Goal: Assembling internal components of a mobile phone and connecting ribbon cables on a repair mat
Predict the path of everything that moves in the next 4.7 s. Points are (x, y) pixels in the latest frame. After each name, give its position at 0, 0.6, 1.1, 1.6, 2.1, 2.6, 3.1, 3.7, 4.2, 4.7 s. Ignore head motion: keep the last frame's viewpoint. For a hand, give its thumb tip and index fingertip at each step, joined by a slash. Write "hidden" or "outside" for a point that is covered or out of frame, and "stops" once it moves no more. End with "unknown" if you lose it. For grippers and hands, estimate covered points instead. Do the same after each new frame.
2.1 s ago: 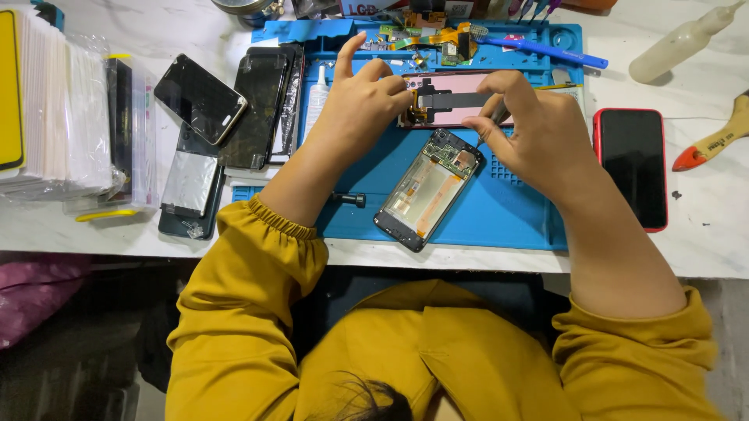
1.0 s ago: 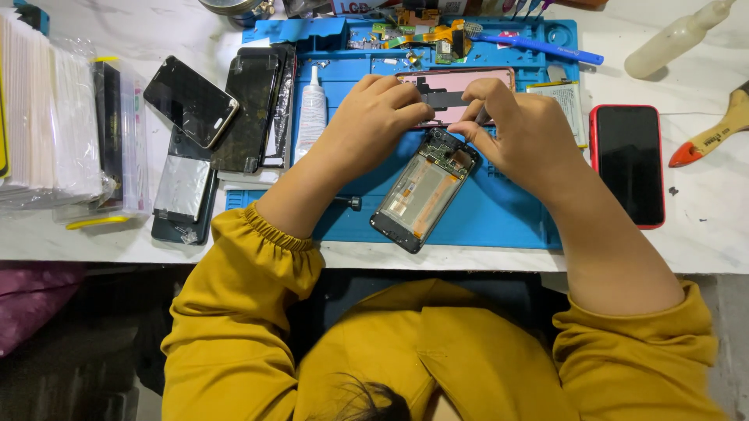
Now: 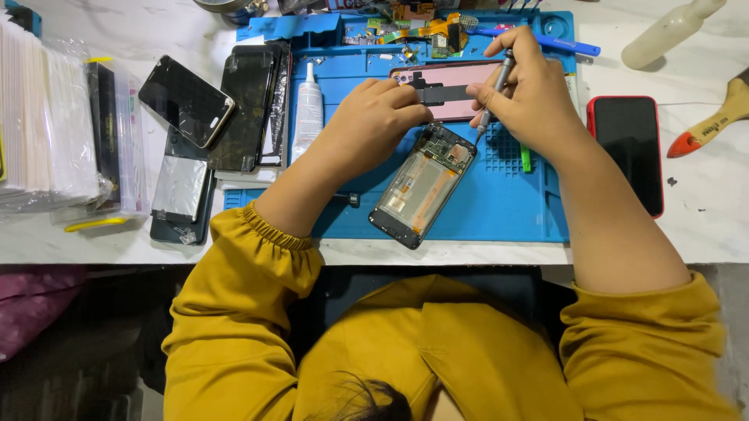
silver precision screwdriver: (494, 95) (505, 81) (504, 81) (513, 65) (456, 111) (480, 96) (484, 95) (479, 96) (461, 120) (460, 119)
small thin metal bracket: hidden hidden hidden hidden hidden (442, 106) (439, 107) (435, 112) (438, 139) (439, 142)
left hand: (404, 118)/(426, 117) (404, 119)/(428, 117) (404, 119)/(427, 118) (412, 125)/(435, 123) (434, 137)/(428, 123) (421, 103)/(424, 105) (421, 105)/(423, 104) (422, 110)/(422, 108) (431, 129)/(430, 124) (435, 135)/(433, 129)
right hand: (469, 86)/(488, 58) (478, 67)/(510, 48) (480, 72)/(509, 49) (488, 63)/(489, 42) (442, 135)/(441, 102) (454, 113)/(460, 72) (454, 109)/(462, 76) (453, 115)/(456, 80) (457, 140)/(442, 112) (452, 143)/(439, 109)

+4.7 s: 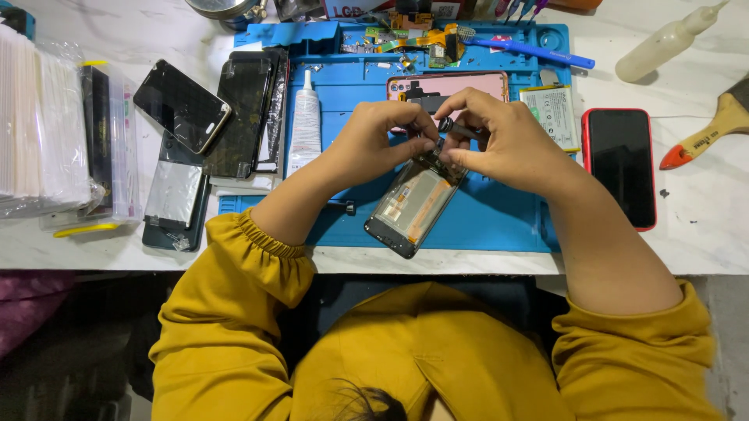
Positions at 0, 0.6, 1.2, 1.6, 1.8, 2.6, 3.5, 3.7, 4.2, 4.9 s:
pink phone back cover: (448, 98) (448, 98) (448, 98) (448, 98) (448, 98) (440, 110) (451, 112) (450, 114) (464, 122) (443, 117)
opened phone chassis with exposed circuit board: (417, 199) (417, 199) (417, 199) (415, 200) (409, 203) (393, 215) (396, 213) (399, 209) (423, 188) (419, 172)
silver precision screwdriver: (459, 129) (460, 124) (524, 79) (501, 136) (502, 106) (480, 93) (508, 90) (506, 97) (497, 110) (479, 104)
small thin metal bracket: (438, 151) (436, 144) (501, 86) (491, 170) (498, 175) stops
left hand: (434, 144)/(433, 138) (430, 132)/(429, 129) (434, 167)/(444, 144) (436, 166)/(442, 146) (432, 169)/(433, 145) (415, 187)/(405, 145) (359, 241)/(433, 187) (367, 248)/(429, 182) (416, 227)/(408, 155) (389, 110)/(385, 107)
right hand: (451, 152)/(438, 119) (450, 145)/(439, 112) (506, 96)/(509, 62) (493, 159)/(484, 133) (487, 131)/(485, 105) (465, 145)/(473, 88) (481, 109)/(497, 91) (484, 106)/(493, 106) (494, 118)/(488, 117) (474, 110)/(469, 111)

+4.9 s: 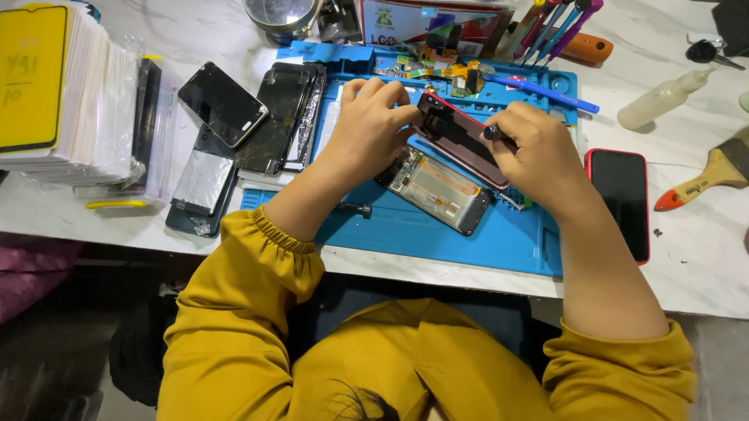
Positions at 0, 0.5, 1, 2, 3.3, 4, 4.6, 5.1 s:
pink phone back cover: (463, 140) (463, 142) (465, 140) (471, 137) (478, 128) stops
silver precision screwdriver: (496, 133) (497, 129) (505, 127) (512, 122) (524, 111) (523, 110) (514, 117) (518, 112)
left hand: (413, 131)/(411, 127) (413, 132)/(417, 133) (411, 144)/(412, 137) (411, 137)/(410, 133) (421, 126)/(421, 121) (425, 117)/(416, 125) (421, 143)/(418, 140) (429, 125)/(420, 136)
right hand: (491, 138)/(486, 139) (487, 135)/(484, 137) (487, 128)/(487, 138) (494, 119)/(497, 136) (504, 115)/(503, 133) (495, 117)/(492, 131) (497, 124)/(495, 133) (498, 119)/(497, 134)

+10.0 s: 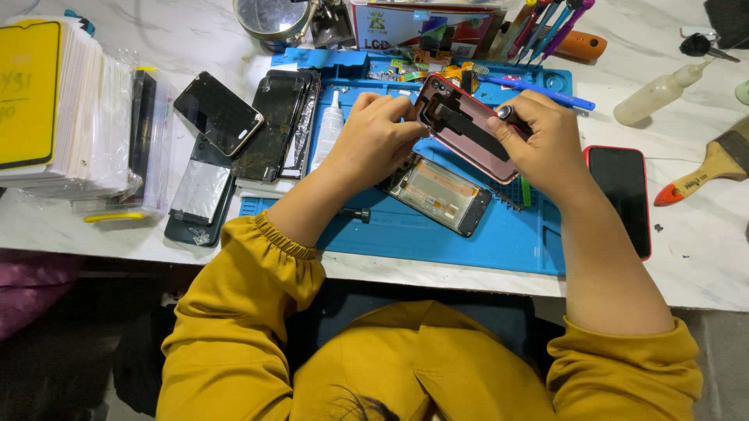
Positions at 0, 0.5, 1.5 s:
left hand: (415, 132)/(418, 136) (416, 139)/(421, 144) (416, 152)/(434, 147)
right hand: (492, 114)/(496, 126) (485, 117)/(490, 129) (479, 128)/(489, 132)

